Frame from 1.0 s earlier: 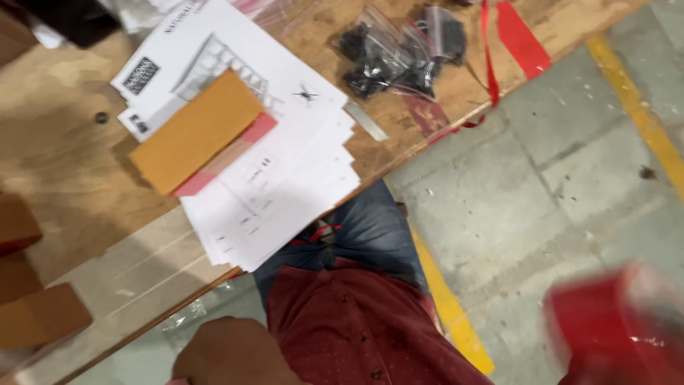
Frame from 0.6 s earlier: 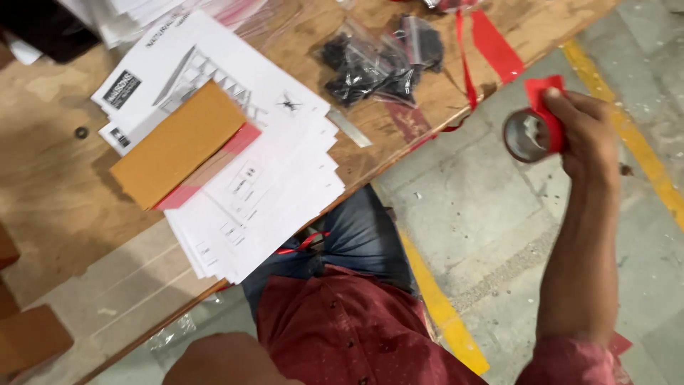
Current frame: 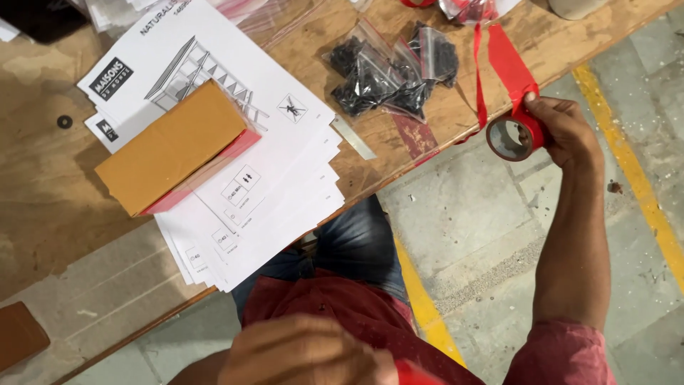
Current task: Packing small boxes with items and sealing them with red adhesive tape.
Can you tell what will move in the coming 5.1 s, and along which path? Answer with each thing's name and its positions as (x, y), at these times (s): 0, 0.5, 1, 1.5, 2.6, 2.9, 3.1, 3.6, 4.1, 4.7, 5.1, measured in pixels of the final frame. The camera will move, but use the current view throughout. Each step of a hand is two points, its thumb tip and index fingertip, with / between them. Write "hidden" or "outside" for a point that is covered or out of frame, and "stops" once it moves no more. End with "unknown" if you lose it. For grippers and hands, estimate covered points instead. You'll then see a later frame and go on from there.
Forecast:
roll of red adhesive tape: (515, 135) (514, 134) (478, 141) stops
short piece of red tape: (417, 374) (383, 260) (343, 269) (364, 261) (337, 212) (302, 171) (280, 154) (237, 160) (231, 148) (237, 140) (235, 142)
long red ribbon: hidden hidden hidden hidden (161, 270) (166, 264) (171, 254) (177, 243) (185, 244) (245, 224) (250, 225)
left hand: (386, 364)/(381, 350) (367, 264)/(362, 251) (328, 282)/(314, 257) (302, 274)/(305, 262) (212, 151)/(202, 152) (212, 135)/(204, 135) (212, 133)/(202, 132) (211, 131)/(202, 127) (218, 127)/(209, 124) (255, 157)/(196, 76) (225, 133)/(186, 77)
right hand: (529, 95)/(520, 108) (539, 83)/(541, 105) (354, 275)/(351, 264) (369, 265)/(369, 257) (346, 205)/(349, 198) (305, 174)/(303, 166) (279, 156)/(273, 148) (248, 143)/(235, 141) (249, 138)/(236, 135) (254, 140)/(238, 133) (249, 137)/(234, 130)

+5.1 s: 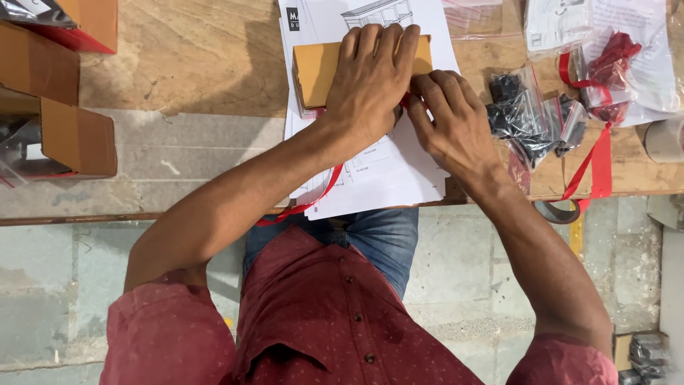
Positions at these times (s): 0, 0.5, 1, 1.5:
short piece of red tape: (405, 102) (409, 103) (430, 105) (430, 109)
long red ribbon: (335, 176) (339, 176) (342, 173) (345, 163)
left hand: (382, 87)/(409, 25) (380, 100)/(407, 26) (404, 110)/(414, 24) (408, 112)/(423, 34)
right hand: (419, 105)/(415, 92) (422, 110)/(422, 93) (432, 111)/(455, 55) (431, 109)/(442, 75)

